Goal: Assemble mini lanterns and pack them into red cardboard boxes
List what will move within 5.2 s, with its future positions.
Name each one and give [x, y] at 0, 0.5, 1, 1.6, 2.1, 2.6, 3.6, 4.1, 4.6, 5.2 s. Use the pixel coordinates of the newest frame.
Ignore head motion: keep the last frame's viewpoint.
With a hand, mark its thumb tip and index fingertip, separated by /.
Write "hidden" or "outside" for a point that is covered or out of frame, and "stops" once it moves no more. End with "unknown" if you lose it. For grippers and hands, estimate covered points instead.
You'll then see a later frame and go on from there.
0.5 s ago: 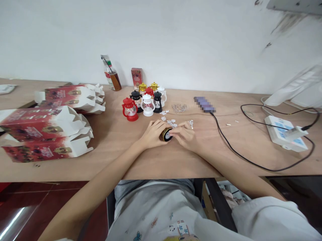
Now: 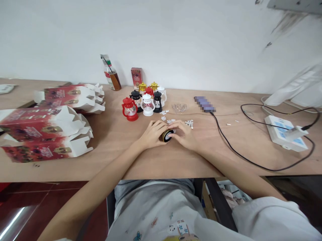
bronze mini lantern: [165, 135] [165, 134] [164, 125] [164, 126] [163, 127] [155, 120] [151, 116] [153, 119] stops
small white plastic tab: hidden hidden hidden hidden hidden hidden [165, 117] [161, 122] [162, 122] [164, 122]
left hand: [168, 140]/[171, 129] [171, 141]/[172, 128] [169, 137]/[164, 117] [163, 131]/[163, 120] [164, 132]/[163, 120] [160, 126]/[157, 114] [154, 122]/[150, 111] [158, 123]/[152, 112] stops
right hand: [169, 135]/[168, 130] [172, 135]/[168, 127] [175, 130]/[173, 121] [175, 130]/[173, 122] [174, 130]/[172, 124] [174, 116]/[172, 115] [166, 117]/[166, 119] [163, 122]/[164, 125] stops

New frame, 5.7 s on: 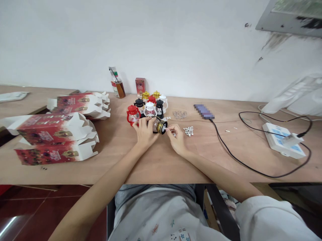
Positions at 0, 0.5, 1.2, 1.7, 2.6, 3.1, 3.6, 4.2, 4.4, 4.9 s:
thin metal hanging ring: hidden hidden hidden hidden [179, 121] [180, 123] [180, 124] [176, 128] stops
left hand: [159, 130]/[156, 119] [159, 128]/[154, 117] [160, 127]/[153, 115] [159, 126]/[154, 116] [156, 126]/[156, 119] [152, 132]/[158, 117] [152, 133]/[159, 117] [154, 128]/[159, 121] stops
right hand: [167, 129]/[167, 132] [171, 124]/[170, 127] [189, 121]/[186, 115] [192, 121]/[188, 115] [180, 118]/[181, 127] [182, 123]/[181, 132] [180, 124]/[179, 132] [177, 128]/[180, 135] [177, 128]/[179, 135] [174, 124]/[176, 130]

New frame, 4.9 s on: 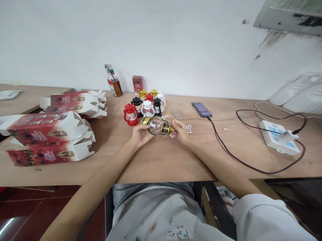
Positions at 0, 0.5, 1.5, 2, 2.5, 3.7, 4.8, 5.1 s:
red cardboard box: [43, 128] [43, 128] [43, 128] [43, 128] [42, 123] [139, 115] [140, 82] [142, 84]
left hand: [149, 127]/[155, 119] [152, 123]/[153, 117] [154, 132]/[153, 125] [132, 136]/[127, 121] [83, 131]/[60, 114] [141, 102]/[135, 92] [135, 89]/[137, 96] [143, 101]/[143, 81]
right hand: [172, 123]/[174, 129] [174, 122]/[177, 118] [157, 143]/[151, 138] [154, 150]/[152, 151] [154, 150]/[153, 151] [147, 107]/[138, 101] [161, 97]/[154, 104] [162, 99]/[154, 104]

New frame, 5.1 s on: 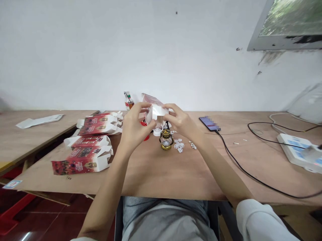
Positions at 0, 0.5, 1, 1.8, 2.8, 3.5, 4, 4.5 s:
red cardboard box: [153, 110] [161, 104] [158, 102] [156, 117] [156, 125] stops
left hand: [153, 121]/[154, 107] [162, 115]/[159, 101] [161, 116]/[153, 100] [170, 131]/[163, 125] [162, 129]/[156, 121] [163, 130]/[158, 123] [164, 130]/[158, 123] [165, 130]/[151, 122]
right hand: [169, 118]/[162, 122] [166, 120]/[164, 119] [172, 114]/[162, 115] [171, 114]/[162, 111] [163, 120]/[159, 120] [162, 124]/[160, 121] [164, 124]/[162, 121] [160, 127]/[157, 117]

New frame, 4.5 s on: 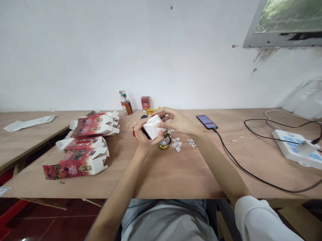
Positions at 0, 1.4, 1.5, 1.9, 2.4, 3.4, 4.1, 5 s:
bronze mini lantern: [165, 141] [165, 141] [165, 141] [164, 140] [162, 124] [162, 123] hidden hidden
red cardboard box: [152, 127] [141, 121] [143, 123] [146, 125] [162, 141] hidden [166, 136] [166, 136]
left hand: [162, 130]/[147, 121] [143, 118]/[130, 103] [146, 119]/[131, 105] [150, 121]/[130, 109] [168, 135]/[159, 118] unknown
right hand: [157, 126]/[153, 117] [151, 136]/[149, 135] [156, 134]/[155, 127] [161, 143]/[159, 130] [167, 113]/[166, 107] [161, 120]/[159, 121] [174, 118]/[167, 117] [167, 126]/[158, 121]

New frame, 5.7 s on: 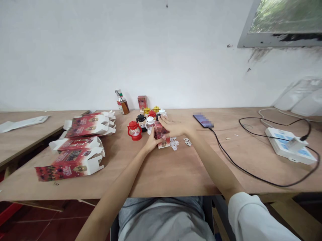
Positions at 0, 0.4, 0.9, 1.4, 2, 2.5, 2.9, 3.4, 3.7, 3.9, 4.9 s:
red cardboard box: [162, 134] [162, 135] [171, 94] [152, 94] [149, 102] stops
white mini lantern: [150, 124] [150, 124] [150, 124] [150, 124] [150, 124] [150, 124] [149, 128] [149, 135] stops
left hand: [166, 138]/[160, 124] [167, 140]/[161, 127] [168, 138]/[158, 126] [167, 136]/[165, 132] [165, 136]/[164, 134] [162, 135]/[162, 134] [145, 127]/[156, 132] [149, 130]/[152, 129] stops
right hand: [162, 138]/[156, 118] [164, 135]/[155, 122] [170, 104]/[176, 81] [153, 97]/[152, 86] [151, 98]/[152, 83] [149, 110]/[146, 105] [153, 135]/[150, 133] [181, 141]/[183, 133] [180, 141]/[186, 131] [177, 138]/[178, 128] [173, 134]/[174, 136]

